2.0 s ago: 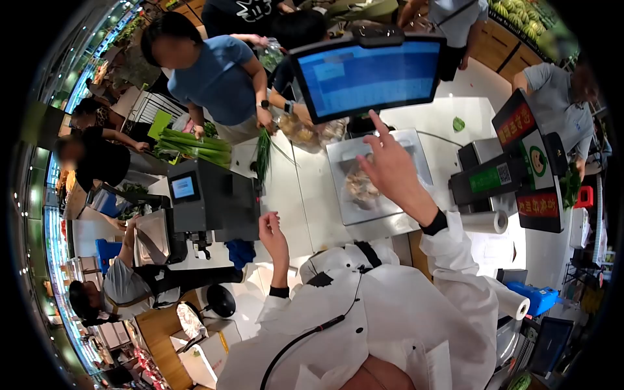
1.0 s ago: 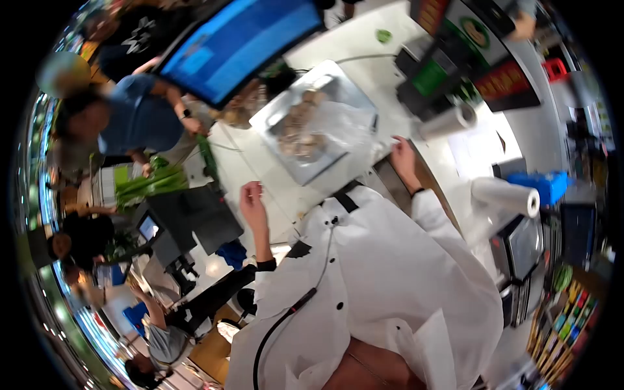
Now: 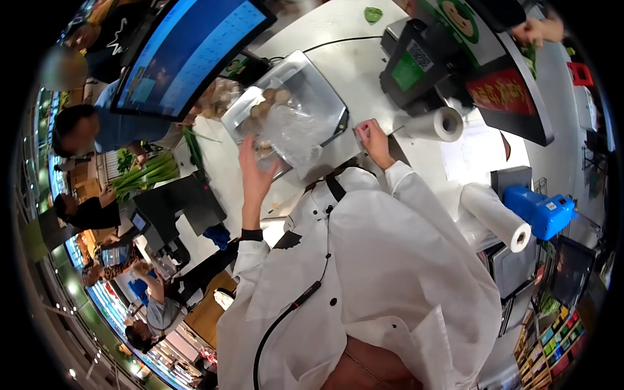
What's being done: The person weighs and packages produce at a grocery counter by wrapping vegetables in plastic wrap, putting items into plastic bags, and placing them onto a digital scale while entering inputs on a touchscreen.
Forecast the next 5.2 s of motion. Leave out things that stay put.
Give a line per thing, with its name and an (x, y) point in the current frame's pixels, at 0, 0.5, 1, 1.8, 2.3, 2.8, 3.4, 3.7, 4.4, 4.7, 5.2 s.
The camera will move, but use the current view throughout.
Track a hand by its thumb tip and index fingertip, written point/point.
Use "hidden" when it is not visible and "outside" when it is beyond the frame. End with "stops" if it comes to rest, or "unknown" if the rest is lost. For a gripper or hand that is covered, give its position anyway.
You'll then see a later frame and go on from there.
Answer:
clear bag of mushrooms: (276, 119) (276, 119) (276, 123) (293, 172) (230, 194) (228, 215) (225, 247) (228, 251) (241, 250) (246, 227) (220, 240)
white price label: hidden hidden (377, 136) (287, 142) (214, 153) (202, 199) (194, 250) (201, 264) hidden hidden hidden
left hand: (274, 159)/(252, 138) (272, 161)/(254, 141) (283, 134)/(277, 98) (229, 179)/(228, 156) (140, 225)/(159, 233) (150, 246)/(160, 247) (149, 274)/(166, 277) (155, 278)/(172, 281) (163, 286)/(176, 285) (189, 249)/(190, 251) (171, 258)/(168, 253)
right hand: (358, 130)/(362, 128) (353, 131)/(355, 120) (381, 141)/(384, 136) (266, 137)/(255, 128) (241, 162)/(226, 154) (216, 205)/(216, 198) (198, 261)/(194, 247) (213, 269)/(195, 259) (239, 267)/(214, 273) (220, 226)/(220, 234) (197, 234)/(198, 241)

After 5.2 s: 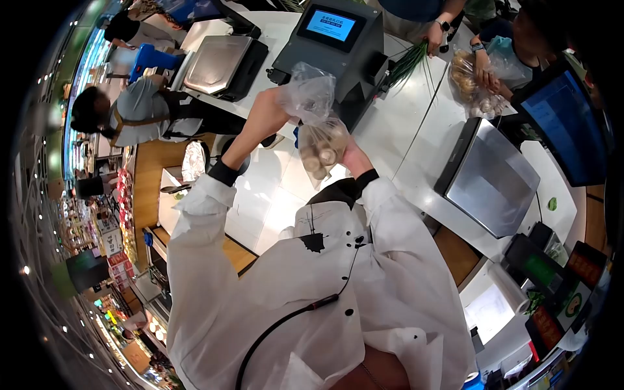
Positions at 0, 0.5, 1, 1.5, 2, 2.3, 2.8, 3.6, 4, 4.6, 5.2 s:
clear bag of mushrooms: (321, 144) (313, 126) (403, 156) (491, 76) hidden hidden hidden hidden hidden hidden hidden
roll of clear plastic wrap: (507, 288) (507, 288) (507, 288) (507, 288) (507, 288) (507, 288) (514, 294) (466, 184) (450, 173) (456, 175) (449, 161)
left hand: (300, 108)/(300, 96) (291, 106)/(289, 96) (412, 106)/(410, 99) (485, 62)/(479, 49) (431, 166)/(423, 159) (429, 125)/(418, 114) (460, 209)/(462, 201) (469, 171)/(472, 176) (450, 160)/(454, 157) (445, 155)/(452, 153) (447, 190)/(449, 127)
right hand: (330, 118)/(316, 122) (327, 104)/(313, 109) (413, 162)/(400, 159) (462, 235)/(454, 225) (481, 232)/(477, 226) (480, 255)/(483, 256) (513, 282)/(512, 298) (468, 208)/(482, 195) (451, 189)/(468, 176) (467, 186)/(451, 168) (450, 163)/(457, 165)

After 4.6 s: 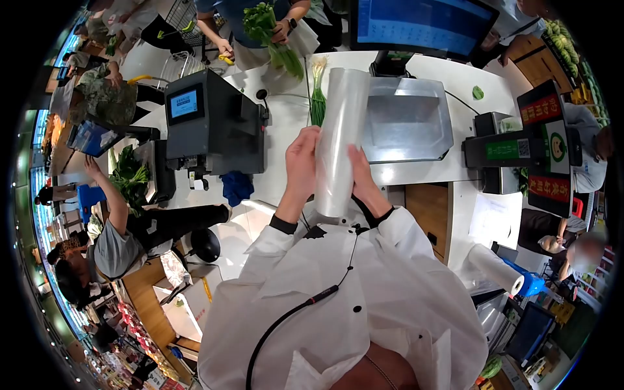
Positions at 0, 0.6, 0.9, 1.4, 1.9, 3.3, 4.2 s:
roll of clear plastic wrap: (340, 141) (326, 136) (307, 141) (294, 150) (308, 156) (498, 215) hidden
clear plastic sheet: hidden hidden hidden (373, 135) (406, 166) (443, 286) (400, 161)
left hand: (312, 135)/(320, 129) (340, 158)/(303, 112) (318, 161)/(297, 126) (277, 146)/(301, 144) (290, 149)/(319, 152) (486, 223)/(494, 202) (378, 180)/(381, 168)
right hand: (356, 142)/(337, 139) (326, 136)/(339, 133) (338, 127)/(336, 130) (451, 126)/(442, 125) (498, 187)/(492, 186) (453, 282)/(446, 283) (417, 128)/(421, 130)

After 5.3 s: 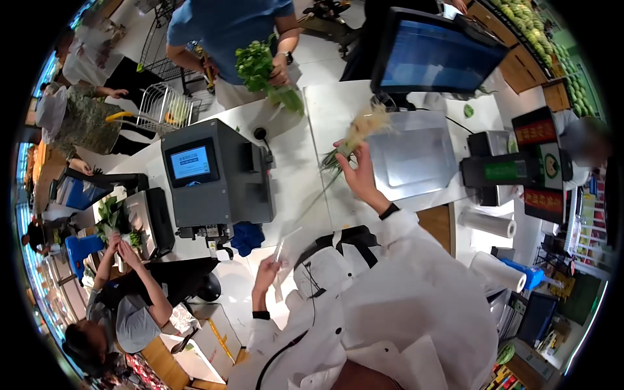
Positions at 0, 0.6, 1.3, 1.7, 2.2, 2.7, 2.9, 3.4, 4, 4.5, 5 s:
bunch of green onions: (349, 144) (472, 159) (418, 141) stops
clear plastic sheet: (285, 255) (306, 223) (358, 235) (362, 237) (356, 241) (398, 229) (424, 205) (447, 185) (450, 176) (426, 196) (425, 179)
left hand: (280, 263)/(285, 259) (295, 230)/(300, 227) (342, 245)/(345, 242) (346, 242)/(347, 239) (339, 254)/(340, 249) (388, 230)/(389, 219) (410, 200)/(407, 195) (405, 183)/(400, 176) (415, 178)/(423, 184) (393, 184)/(389, 190) (411, 190)/(414, 173)
right hand: (340, 155)/(347, 143) (471, 164)/(471, 148) (444, 179)/(448, 167) (456, 183)/(458, 174) (420, 92)/(425, 80) (421, 225)/(413, 199) (437, 204)/(435, 191) (472, 186)/(466, 176) (467, 185)/(457, 170) (446, 187)/(441, 187) (440, 182)/(442, 172)

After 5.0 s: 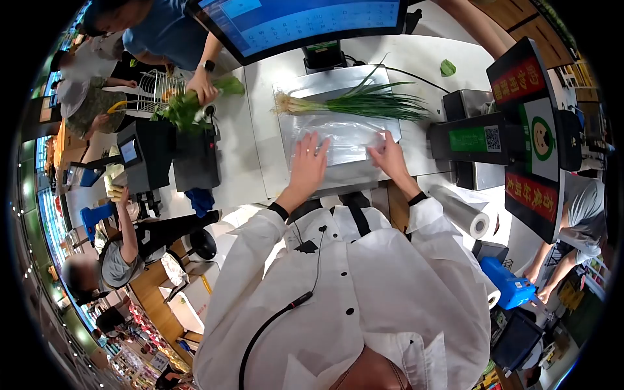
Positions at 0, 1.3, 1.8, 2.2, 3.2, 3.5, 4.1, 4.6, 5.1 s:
bunch of green onions: (351, 103) (344, 120) (346, 121) (344, 120) (345, 127) (345, 132) (344, 143) (351, 141) (355, 137)
clear plastic sheet: (343, 146) (333, 151) (333, 151) (331, 150) (333, 147) (331, 149) (336, 150) (340, 147) (344, 144)
left hand: (325, 159)/(327, 140) (322, 129)/(316, 112) (318, 128)/(317, 108) (312, 130)/(313, 124) (312, 130)/(317, 121) (315, 133)/(317, 126) (323, 152)/(322, 139) (330, 157)/(325, 144) (333, 161)/(324, 148)
right hand: (369, 150)/(379, 138) (346, 130)/(343, 108) (349, 132)/(340, 108) (352, 126)/(349, 111) (344, 137)/(341, 117) (342, 139)/(343, 122) (344, 152)/(342, 135) stops

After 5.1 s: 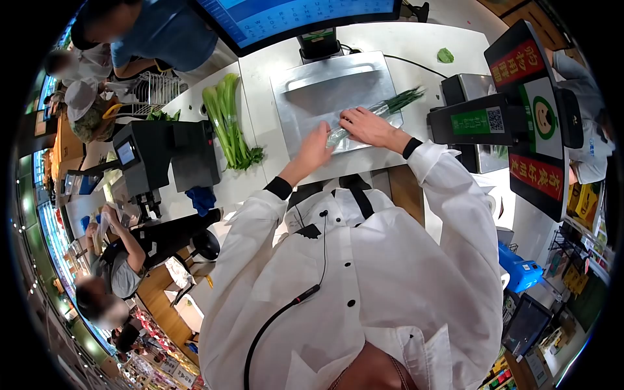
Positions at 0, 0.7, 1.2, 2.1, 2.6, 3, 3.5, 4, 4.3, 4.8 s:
bunch of green onions: (356, 125) (362, 128) (366, 126) (329, 112) (334, 113) (311, 111) (316, 97) (308, 95) (281, 88) (238, 113)
clear plastic sheet: (346, 132) (354, 134) (358, 131) (330, 117) (335, 116) (313, 111) (318, 98) (308, 97) (278, 93) (235, 119)
white price label: hidden hidden hidden (399, 140) (400, 138) (408, 151) (333, 117) (316, 120) (295, 123) hidden
left hand: (336, 150)/(326, 137) (342, 148)/(338, 132) (345, 148)/(335, 139) (323, 142)/(314, 152) (328, 137)/(322, 153) (294, 114)/(317, 132) (319, 112)/(324, 139) (290, 108)/(332, 120) (288, 124)/(306, 118) (234, 202)/(242, 202)
right hand: (350, 137)/(345, 124) (359, 141)/(353, 124) (362, 138)/(358, 122) (394, 144)/(402, 135) (395, 139)/(401, 134) (412, 157)/(410, 152) (342, 121)/(330, 107) (318, 127)/(349, 101) (272, 129)/(276, 114) (238, 125)/(244, 128)

